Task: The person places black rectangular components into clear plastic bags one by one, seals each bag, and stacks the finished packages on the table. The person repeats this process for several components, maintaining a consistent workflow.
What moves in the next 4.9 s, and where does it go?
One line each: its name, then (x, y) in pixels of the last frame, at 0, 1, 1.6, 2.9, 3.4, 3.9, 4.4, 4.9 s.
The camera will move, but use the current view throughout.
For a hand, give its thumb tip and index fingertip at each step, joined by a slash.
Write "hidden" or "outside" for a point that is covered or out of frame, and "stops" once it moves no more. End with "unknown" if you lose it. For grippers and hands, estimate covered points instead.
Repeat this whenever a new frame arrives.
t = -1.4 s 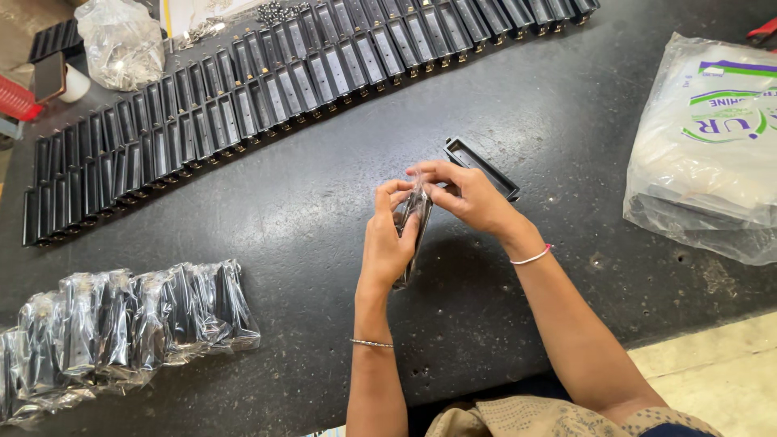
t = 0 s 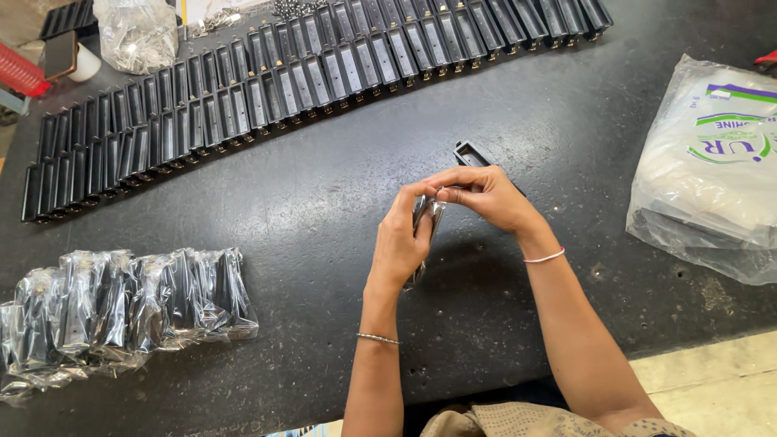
black component wrapped in clear plastic: (422, 231) (428, 234) (423, 228) (375, 203) (375, 213) (226, 252) (208, 269) hidden
left hand: (429, 209)/(426, 189) (434, 209)/(441, 195) (430, 204)/(425, 187) (375, 204)/(365, 192) (384, 236)/(348, 215) (223, 271)/(197, 260) (232, 263)/(189, 248) (421, 203)/(403, 173)
right hand: (439, 198)/(427, 186) (438, 181)/(440, 176) (435, 182)/(433, 178) (462, 153)/(450, 148) (498, 120)/(486, 116) (499, 121)/(487, 125) (582, 106)/(568, 112) (555, 122)/(543, 123)

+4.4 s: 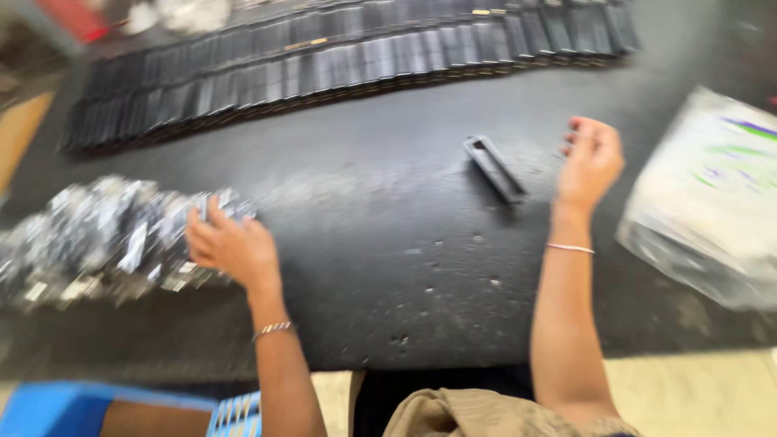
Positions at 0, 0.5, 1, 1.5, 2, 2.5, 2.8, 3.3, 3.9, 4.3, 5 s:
black component wrapped in clear plastic: (226, 216) hidden hidden hidden (244, 224) stops
small clear plastic bag: hidden hidden hidden hidden (488, 246) (438, 162) (431, 213) (454, 229) (453, 245) (439, 240) (438, 246)
left hand: (250, 212)/(216, 190) (427, 187)/(416, 156) (427, 185)/(426, 168) (446, 189)/(445, 171) (488, 218)/(491, 206) (398, 171)/(378, 162) (432, 171)/(406, 149) (428, 174)/(431, 174) (426, 168)/(432, 178) (425, 170)/(430, 171) (409, 170)/(415, 177)
right hand: (586, 120)/(573, 124) (559, 129)/(548, 129) (661, 243)/(670, 227) (675, 248)/(670, 240) (502, 203)/(510, 176) (498, 151)/(496, 150) (445, 173)/(443, 171) (444, 173)/(444, 175) (447, 173)/(449, 179) (448, 174)/(447, 179) (455, 185)/(453, 194)

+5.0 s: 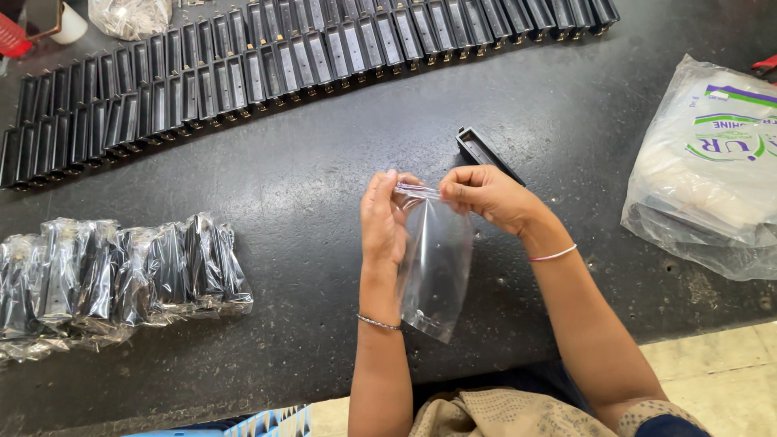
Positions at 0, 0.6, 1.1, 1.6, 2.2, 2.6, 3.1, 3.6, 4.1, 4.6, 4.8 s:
black rectangular component: (488, 157) (488, 157) (488, 157) (488, 157) (488, 157) (488, 157) (488, 157) (478, 195) (450, 211) (463, 178) (471, 176)
small clear plastic bag: (433, 259) (460, 244) (439, 237) (402, 257) (413, 168) (402, 166) (408, 165) (364, 149) (400, 190) (432, 156) (447, 157)
left hand: (389, 175)/(398, 182) (390, 175)/(398, 182) (381, 175)/(387, 188) (396, 168)/(388, 144) (409, 197)/(396, 159) (403, 185)/(405, 164) (406, 194)/(414, 179) (404, 194)/(416, 158) (437, 219)/(461, 184) (441, 210)/(440, 183) (439, 209)/(432, 197)
right hand: (444, 186)/(443, 197) (478, 143)/(474, 177) (482, 144)/(479, 178) (425, 224)/(422, 229) (410, 223)/(397, 168) (413, 200)/(408, 159) (416, 209)/(414, 179) (509, 196)/(506, 198) (484, 216)/(480, 193) (493, 200)/(483, 183) (497, 199)/(487, 183)

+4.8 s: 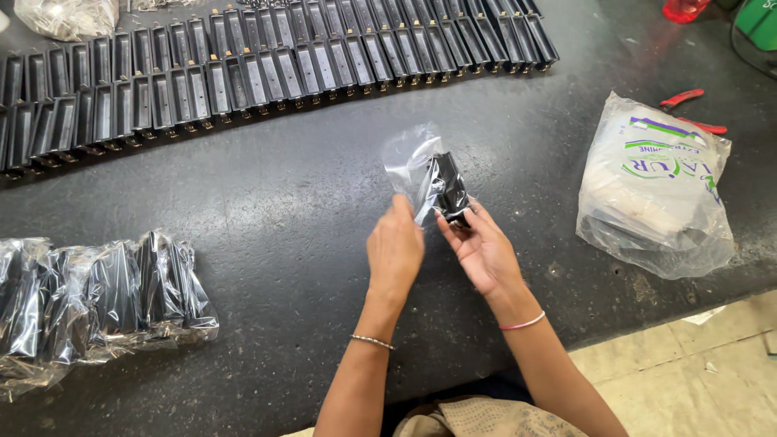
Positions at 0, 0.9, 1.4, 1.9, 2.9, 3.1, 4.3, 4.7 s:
black rectangular component: (448, 189) (400, 210) (414, 218) (406, 220) (395, 222) (400, 229) (413, 249) (415, 248)
small clear plastic bag: (422, 172) (395, 217) (416, 225) (415, 227) (410, 225) (414, 234) (423, 249) (422, 250)
left hand: (417, 222)/(411, 211) (456, 237)/(446, 231) (381, 198)/(375, 198) (400, 235)/(399, 200) (398, 232)/(407, 216) (409, 229)/(407, 223) (393, 194)/(381, 186) (406, 197)/(395, 209)
right hand: (469, 212)/(459, 197) (450, 238)/(443, 233) (452, 238)/(447, 222) (439, 233)/(434, 222) (431, 238)/(419, 231) (458, 216)/(447, 211) (458, 202)/(453, 200) (456, 205)/(451, 201)

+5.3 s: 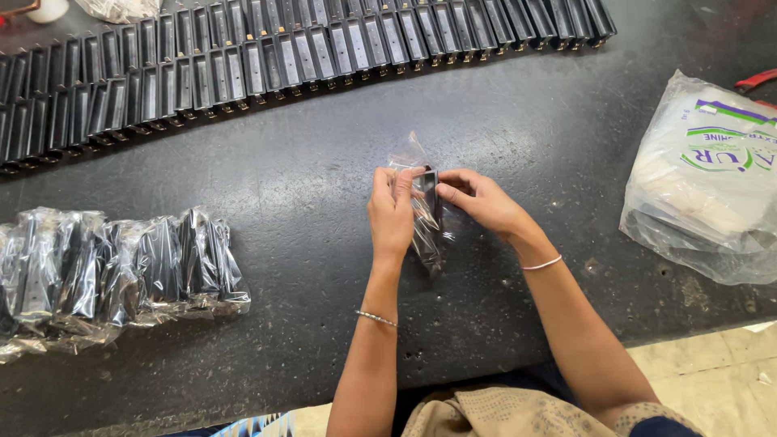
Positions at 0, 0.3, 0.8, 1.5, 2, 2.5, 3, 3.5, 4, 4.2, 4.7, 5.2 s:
black rectangular component: (426, 212) (429, 211) (438, 203) (429, 216) (430, 214) (425, 221) (425, 228) (431, 230) (435, 211) (443, 203) (444, 202) (434, 200)
small clear plastic bag: (421, 209) (424, 208) (421, 195) (423, 213) (429, 210) (424, 218) (425, 224) (431, 227) (437, 207) (444, 201) (445, 200) (436, 197)
left hand: (406, 168)/(409, 180) (413, 170)/(412, 182) (383, 168)/(362, 162) (421, 184)/(410, 184) (425, 191)/(428, 172) (434, 185)/(417, 164) (434, 189)/(429, 175) (440, 195)/(438, 181) (440, 194)/(433, 178) (446, 196)/(436, 174) (451, 201)/(433, 178) (443, 191)/(427, 181)
right hand: (441, 190)/(436, 180) (440, 192)/(430, 168) (448, 180)/(444, 164) (434, 199)/(428, 173) (436, 196)/(430, 169) (438, 203)/(432, 176) (446, 195)/(444, 157) (455, 181)/(455, 177) (456, 186)/(454, 171) (459, 188)/(446, 171) (457, 188)/(443, 175) (448, 179)/(450, 170)

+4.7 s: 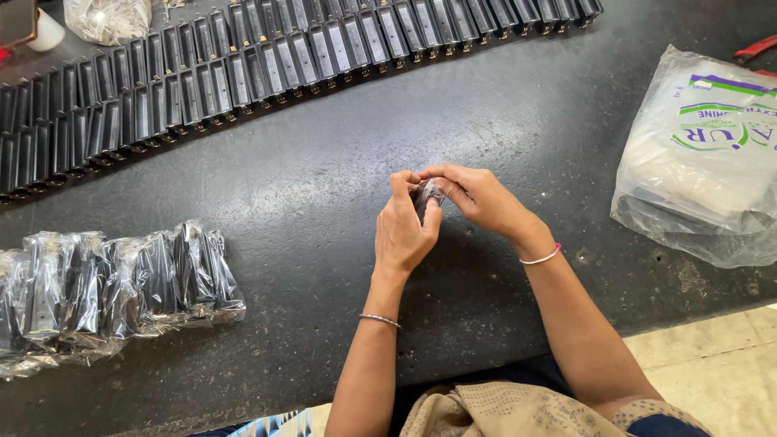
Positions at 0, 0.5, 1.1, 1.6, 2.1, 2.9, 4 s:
black rectangular component: (425, 200) (416, 199) (412, 194) (425, 198) (424, 199) (414, 192) (437, 188)
small clear plastic bag: (426, 198) (417, 195) (413, 191) (426, 195) (425, 196) (416, 189) (438, 185)
left hand: (432, 199)/(413, 177) (423, 189)/(407, 180) (418, 188)/(403, 179) (429, 197)/(414, 181) (425, 193)/(422, 175) (420, 188)/(416, 170) (442, 191)/(421, 170)
right hand: (436, 185)/(423, 174) (429, 177)/(430, 168) (432, 189)/(424, 168) (440, 188)/(430, 173) (435, 182)/(444, 174) (439, 182)/(432, 179) (458, 176)/(449, 170)

